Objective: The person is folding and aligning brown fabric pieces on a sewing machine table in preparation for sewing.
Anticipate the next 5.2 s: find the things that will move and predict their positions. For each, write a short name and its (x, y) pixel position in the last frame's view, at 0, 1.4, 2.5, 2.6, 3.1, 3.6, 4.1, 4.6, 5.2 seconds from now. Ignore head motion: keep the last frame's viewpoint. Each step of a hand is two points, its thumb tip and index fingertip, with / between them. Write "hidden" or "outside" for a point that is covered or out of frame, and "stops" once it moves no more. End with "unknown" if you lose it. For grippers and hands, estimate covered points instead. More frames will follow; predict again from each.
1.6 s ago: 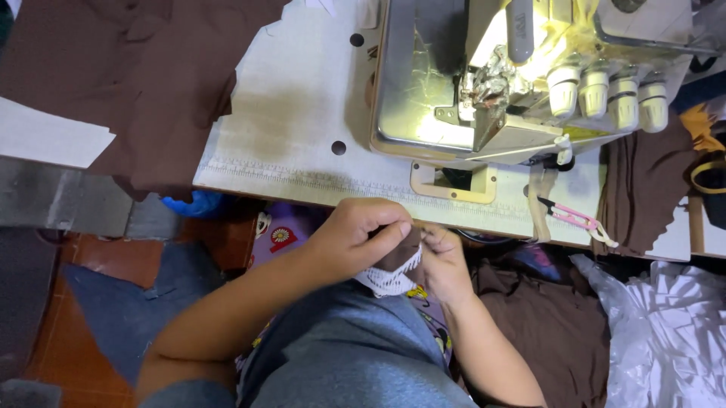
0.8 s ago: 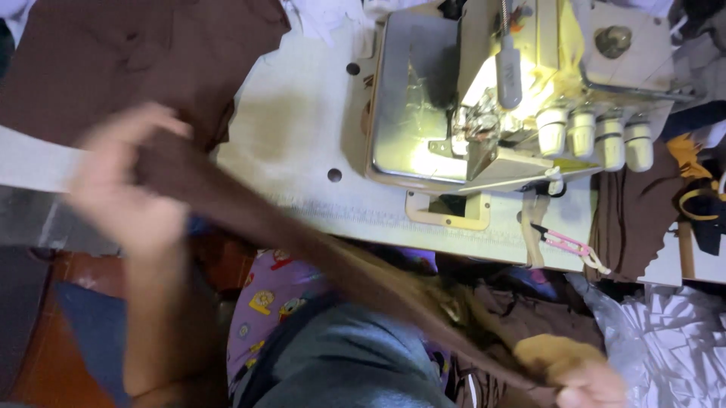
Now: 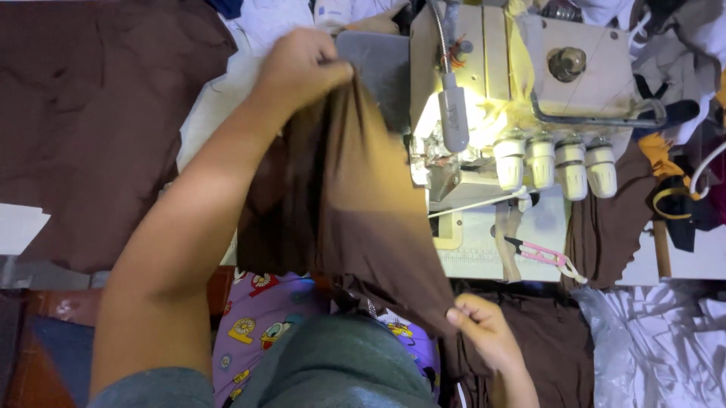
brown garment with white drawstring: (338, 204) (319, 212) (319, 212) (319, 212) (319, 212) (319, 212) (288, 197) (306, 188) (310, 192)
small brown ribbed fabric piece: (613, 221) (618, 193) (447, 321) (419, 348) (366, 216) (367, 220) (369, 221) (387, 231) (392, 235)
left hand: (345, 71)/(325, 74) (479, 328)/(486, 328) (444, 344)/(446, 327) (412, 357)/(414, 347) (363, 166)/(354, 130) (379, 160)/(374, 136) (389, 174)/(372, 166) (407, 239)/(404, 190) (409, 242)/(412, 187)
right hand: (450, 311)/(459, 324) (629, 211)/(628, 212) (443, 364)/(461, 312) (420, 359)/(425, 351) (373, 268)/(372, 264) (382, 271)/(380, 268) (394, 251)/(416, 236) (417, 278)/(421, 295) (417, 279)/(421, 297)

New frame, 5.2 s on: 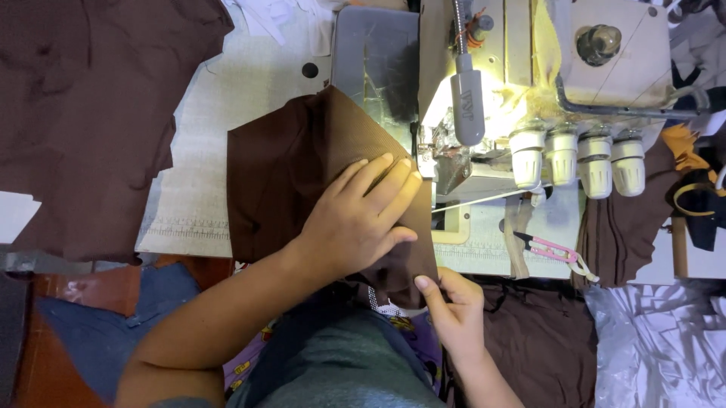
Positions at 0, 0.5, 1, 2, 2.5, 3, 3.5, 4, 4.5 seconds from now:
brown garment with white drawstring: (306, 187) (307, 188) (296, 190) (272, 178) (286, 177) (291, 174) (292, 174) (247, 196) (253, 177)
small brown ribbed fabric piece: (395, 232) (395, 219) (390, 208) (378, 204) (378, 207) (382, 171) (382, 164) (367, 178) (369, 156)
left hand: (413, 240)/(418, 181) (413, 226)/(411, 174) (396, 192)/(399, 131) (351, 219)/(347, 213) (379, 307)/(374, 316) (387, 251)/(402, 248) (380, 248)/(387, 233) outside (344, 212)/(353, 207)
right hand: (421, 278)/(424, 297) (424, 266)/(426, 283) (424, 267)/(421, 274) (367, 304)/(370, 276) (394, 303)/(388, 299) (409, 257)/(405, 261) (406, 263)/(404, 270) (370, 303)/(369, 299) (383, 248)/(390, 228)

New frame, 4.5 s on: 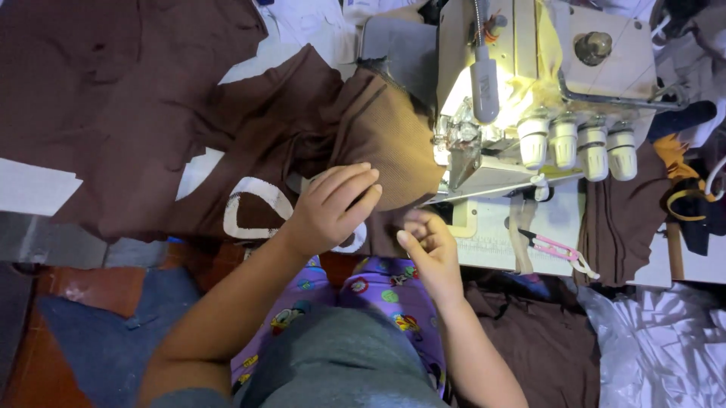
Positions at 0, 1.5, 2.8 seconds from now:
brown garment with white drawstring: (297, 153) (309, 166) (312, 169)
small brown ribbed fabric piece: (391, 147) (397, 173) (396, 174)
left hand: (371, 192)/(379, 189) (401, 291)/(408, 293) (319, 232)/(313, 191)
right hand: (399, 236)/(406, 219) (402, 278)/(402, 288) (409, 299)/(399, 292)

